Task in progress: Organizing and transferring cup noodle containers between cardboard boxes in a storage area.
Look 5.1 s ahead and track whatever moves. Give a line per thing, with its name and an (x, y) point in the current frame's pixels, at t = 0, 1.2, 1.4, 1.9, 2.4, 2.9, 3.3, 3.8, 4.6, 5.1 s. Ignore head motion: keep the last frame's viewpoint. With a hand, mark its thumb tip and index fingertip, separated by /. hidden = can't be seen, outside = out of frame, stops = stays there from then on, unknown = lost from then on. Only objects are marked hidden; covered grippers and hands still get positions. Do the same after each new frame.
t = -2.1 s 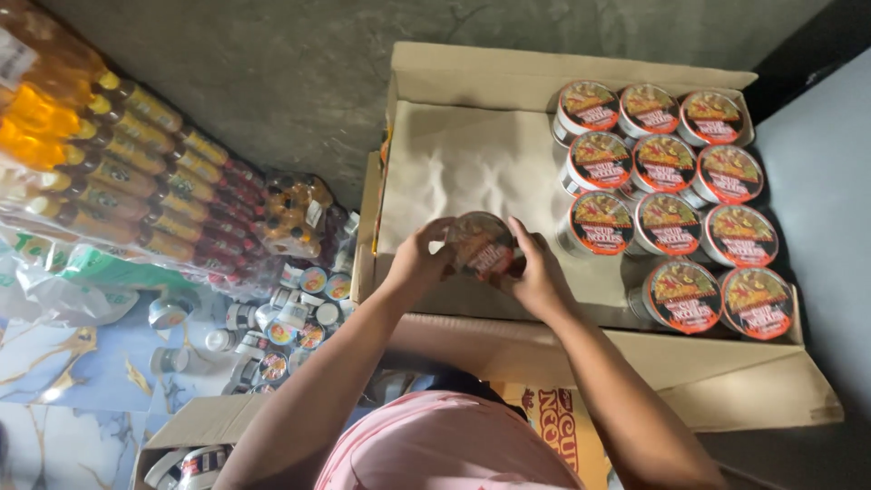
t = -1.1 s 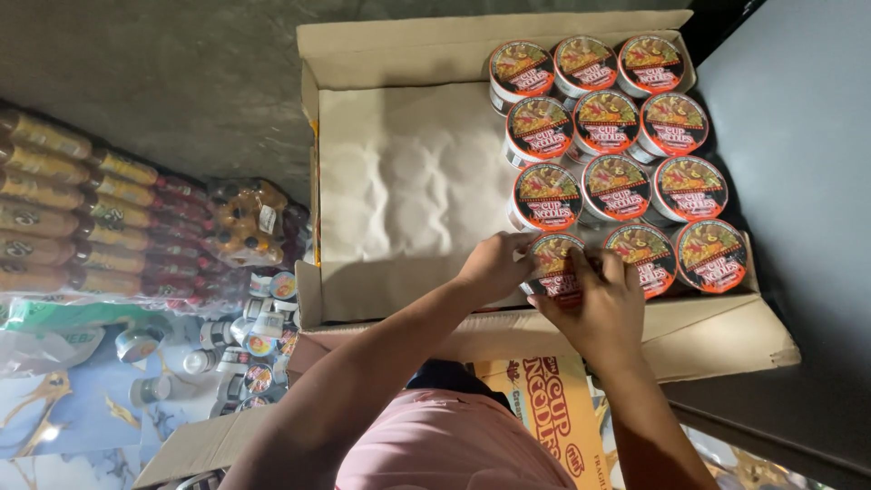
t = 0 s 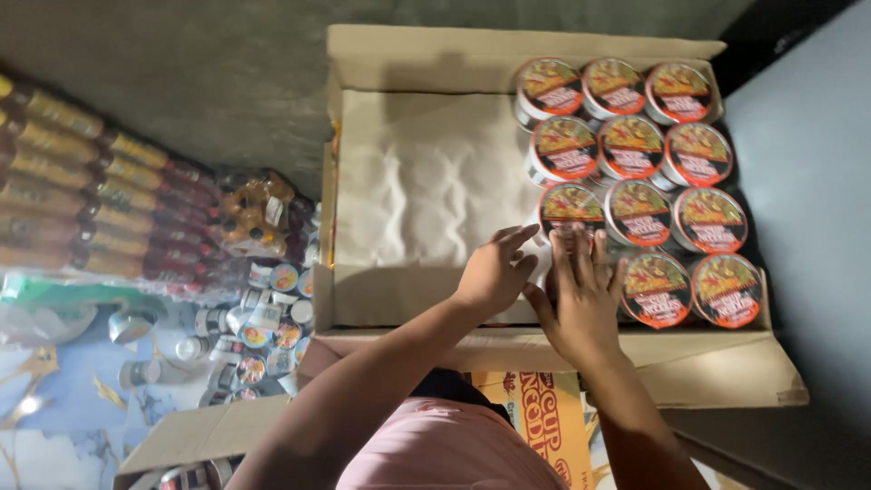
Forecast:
red-rimmed noodle cup: (574, 276) hidden hidden hidden hidden hidden hidden hidden hidden (684, 446)
left hand: (531, 262)/(535, 225) outside outside outside outside outside outside outside outside outside
right hand: (527, 286)/(557, 234) outside outside outside outside outside outside outside outside outside

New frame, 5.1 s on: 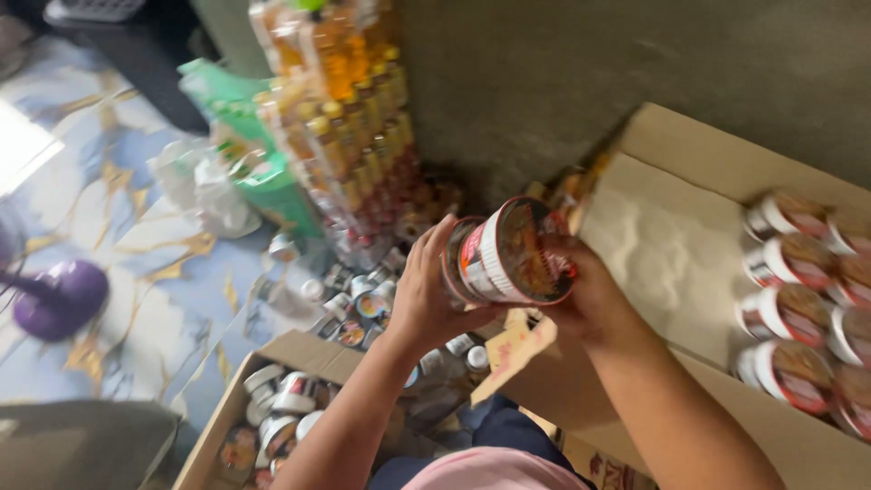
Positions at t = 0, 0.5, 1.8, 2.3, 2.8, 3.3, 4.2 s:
red-rimmed noodle cup: (463, 261) (739, 220) (717, 205) (717, 194) (700, 195) (696, 194) (762, 191)
red-rimmed noodle cup: (520, 253) (752, 235) (761, 226) (714, 252) (694, 259) (683, 263) (683, 263)
left hand: (499, 307)/(445, 218) (694, 287)/(698, 202) (675, 260)/(664, 189) (668, 244)/(668, 177) (649, 239)/(657, 165) (647, 212)/(638, 191) (711, 195)/(700, 178)
right hand: (550, 240)/(515, 226) (779, 242)/(725, 227) (714, 260)/(773, 208) (680, 286)/(734, 241) (706, 291)/(711, 276) (711, 243)/(728, 211) (736, 243)/(752, 223)

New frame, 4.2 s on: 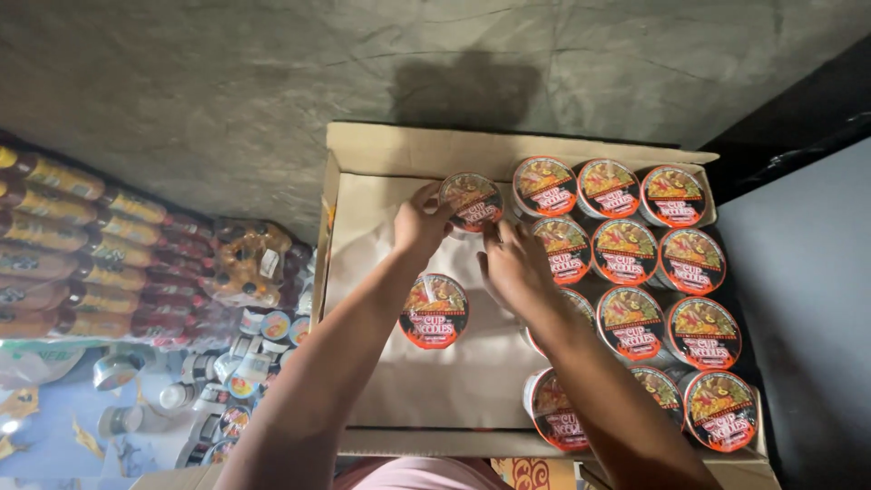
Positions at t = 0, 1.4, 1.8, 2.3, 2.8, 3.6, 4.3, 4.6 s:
red-rimmed noodle cup: (471, 201) (481, 172) (481, 172) (481, 172) (481, 172) (485, 171) (492, 182) (492, 182)
red-rimmed noodle cup: (433, 310) (433, 290) (438, 270) (479, 238) (487, 237) (485, 234) (483, 239) (412, 329)
left hand: (453, 204)/(441, 185) (418, 261)/(422, 235) (418, 270)/(421, 252) (461, 242)/(461, 225) (460, 241)/(456, 231) (469, 189)/(458, 162) (429, 250)/(423, 223) (322, 341)/(322, 324)
right hand: (482, 256)/(489, 227) (468, 266)/(458, 243) (462, 276)/(459, 242) (481, 271)/(490, 251) (489, 270)/(483, 250) (493, 267)/(483, 233) (480, 268)/(486, 234) (310, 363)/(289, 318)

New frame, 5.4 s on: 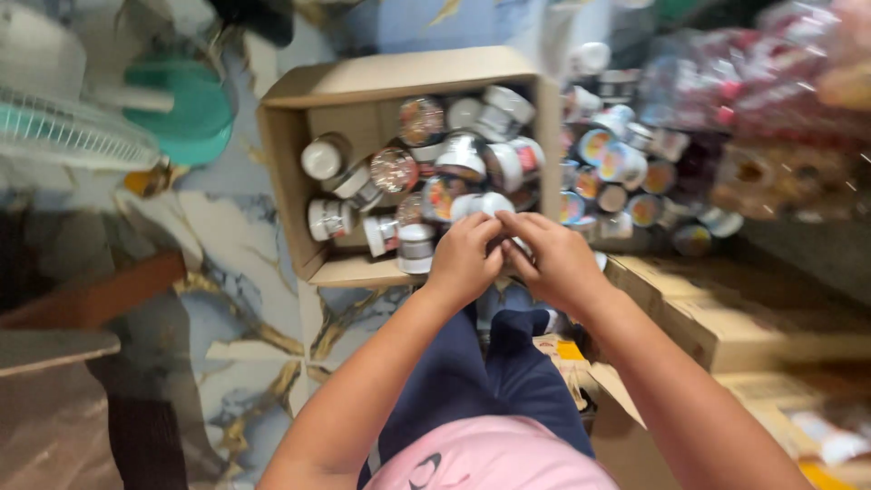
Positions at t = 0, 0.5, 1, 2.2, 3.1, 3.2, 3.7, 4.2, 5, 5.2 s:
red-rimmed noodle cup: (329, 218) (329, 218) (295, 217) (449, 274) outside outside outside outside outside outside
red-rimmed noodle cup: (393, 169) (393, 169) (380, 187) (503, 259) outside outside outside outside outside outside
left hand: (502, 244)/(503, 232) (351, 226)/(334, 203) (323, 219)/(315, 202) (446, 234)/(474, 260) outside outside outside outside outside outside
right hand: (507, 246)/(497, 214) (388, 216)/(372, 183) (381, 191)/(354, 157) (482, 296)/(512, 231) outside outside outside outside outside outside

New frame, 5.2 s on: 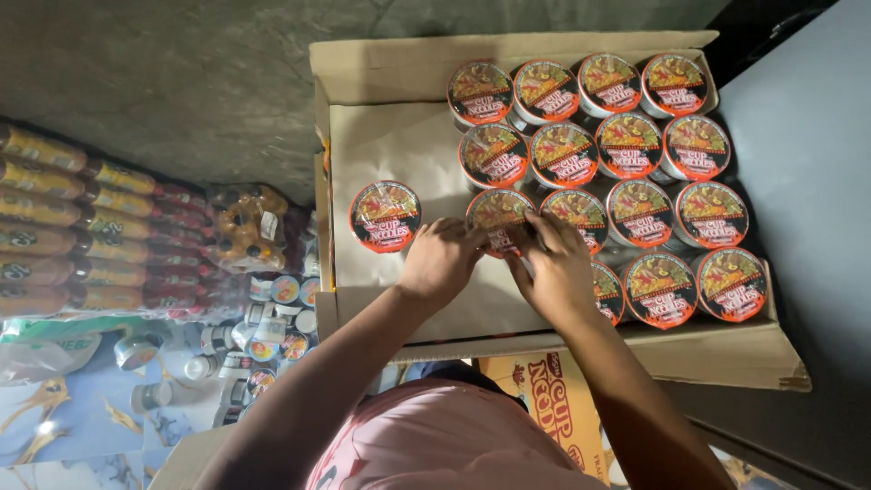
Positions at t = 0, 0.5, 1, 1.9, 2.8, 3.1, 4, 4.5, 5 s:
red-rimmed noodle cup: (493, 155) (493, 155) (499, 155) (504, 138) (504, 138) (504, 138) (504, 138) (504, 138) hidden
red-rimmed noodle cup: (385, 216) (385, 216) (385, 216) (429, 248) (507, 272) (511, 273) (513, 278) (476, 305) hidden
red-rimmed noodle cup: (499, 222) (503, 221) (501, 222) (511, 201) (511, 201) (511, 201) (511, 201) (511, 201) hidden
left hand: (482, 253)/(484, 239) (481, 187)/(476, 166) (467, 157)/(478, 131) (412, 228)/(437, 206) (475, 265)/(480, 241) (480, 264)/(489, 241) (481, 267)/(484, 255) (366, 296)/(367, 282) (232, 479)/(227, 467)
right hand: (515, 256)/(516, 231) (502, 261)/(509, 225) (505, 257)/(497, 239) (447, 282)/(463, 225) (520, 302)/(531, 283) (511, 306)/(527, 296) (497, 309)/(505, 265) (383, 327)/(361, 293) outside

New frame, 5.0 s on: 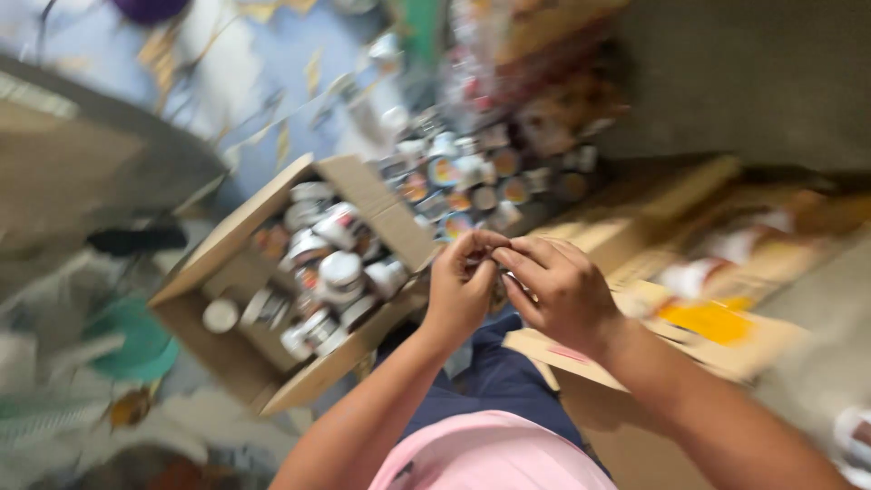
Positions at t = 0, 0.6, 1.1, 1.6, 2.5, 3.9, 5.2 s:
red-rimmed noodle cup: (222, 314) (222, 314) (222, 314) (222, 314) (288, 296) (304, 284) (424, 317)
red-rimmed noodle cup: hidden (293, 341) (293, 341) (293, 341) (293, 341) (298, 309) (344, 336)
dark-lidded white noodle cup: (267, 308) (267, 308) (271, 310) (284, 313) hidden (259, 275) hidden
left hand: (493, 258)/(504, 247) (335, 306)/(334, 295) (297, 320)/(272, 313) (309, 334)/(298, 345) (263, 297)/(289, 284) (319, 327)/(293, 321) (381, 344)/(339, 299)
right hand: (507, 281)/(500, 252) (363, 311)/(351, 287) (335, 295)/(316, 275) (324, 296)/(322, 284) (291, 323)/(266, 258) (324, 310)/(291, 264) (424, 347)/(432, 272)

